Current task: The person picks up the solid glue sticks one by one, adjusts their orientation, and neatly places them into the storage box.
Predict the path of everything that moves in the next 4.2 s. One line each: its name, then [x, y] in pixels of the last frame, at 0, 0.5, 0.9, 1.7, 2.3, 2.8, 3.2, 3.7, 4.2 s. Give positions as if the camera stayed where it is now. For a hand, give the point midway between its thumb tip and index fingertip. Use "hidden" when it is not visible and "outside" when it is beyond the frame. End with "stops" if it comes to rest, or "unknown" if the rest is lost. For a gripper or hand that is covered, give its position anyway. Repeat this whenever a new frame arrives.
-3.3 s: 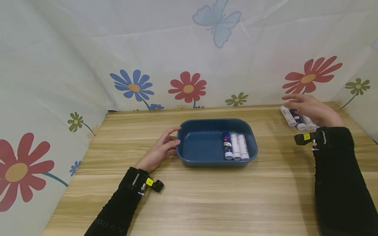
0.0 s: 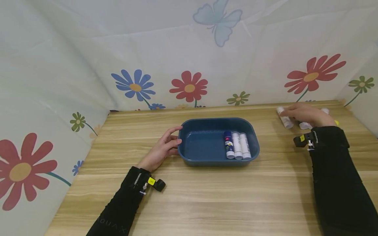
white glue stick: hidden [282, 118] [283, 120] [283, 124] [278, 117] [267, 107] [259, 109] [249, 113] [244, 117]

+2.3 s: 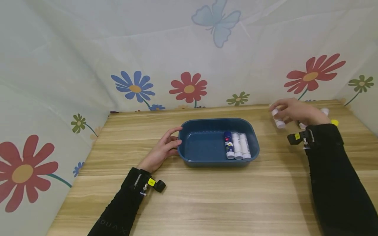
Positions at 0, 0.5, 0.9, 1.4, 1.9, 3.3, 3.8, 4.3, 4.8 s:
white glue stick: [278, 117] [267, 107] [258, 109] [249, 114] [244, 117] [234, 125] [232, 124] [228, 124] [224, 128]
right hand: [270, 114] [262, 106] [253, 109] [245, 113] [240, 117] [230, 126] [227, 124] [224, 124] [219, 126]

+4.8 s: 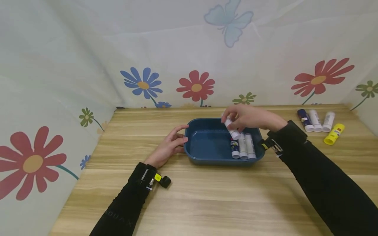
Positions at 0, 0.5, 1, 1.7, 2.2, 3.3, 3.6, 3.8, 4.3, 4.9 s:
white glue stick: [232, 128] [231, 131] [231, 136] [229, 142] [227, 144] stops
right hand: [227, 125] [225, 130] [227, 135] [226, 140] [225, 141] [225, 140] [224, 140] [224, 140] [222, 134] [228, 120]

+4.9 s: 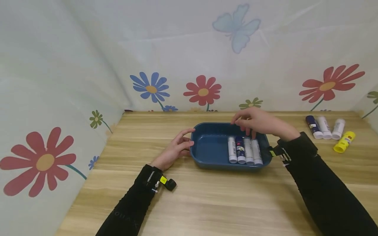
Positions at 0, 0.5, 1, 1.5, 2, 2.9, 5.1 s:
right hand: [235, 124] [237, 124] [245, 120] [257, 112] [277, 106] [304, 103] unknown

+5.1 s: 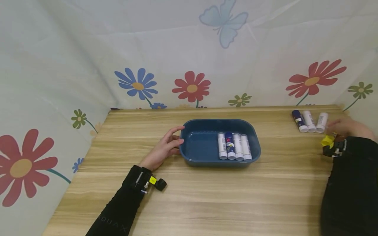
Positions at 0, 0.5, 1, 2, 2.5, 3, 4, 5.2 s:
yellow glue stick: hidden hidden [324, 123] [274, 115] [257, 119] [242, 125] [224, 133] [221, 139]

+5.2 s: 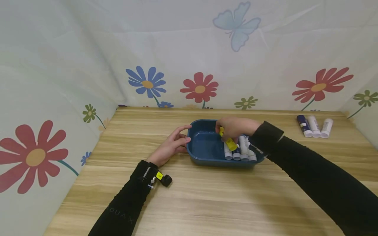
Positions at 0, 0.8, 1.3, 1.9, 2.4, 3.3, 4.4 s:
yellow glue stick: [228, 140] [225, 145] [223, 147] stops
right hand: [222, 138] [218, 139] [218, 141] [217, 141] [217, 143] [217, 141] [225, 119]

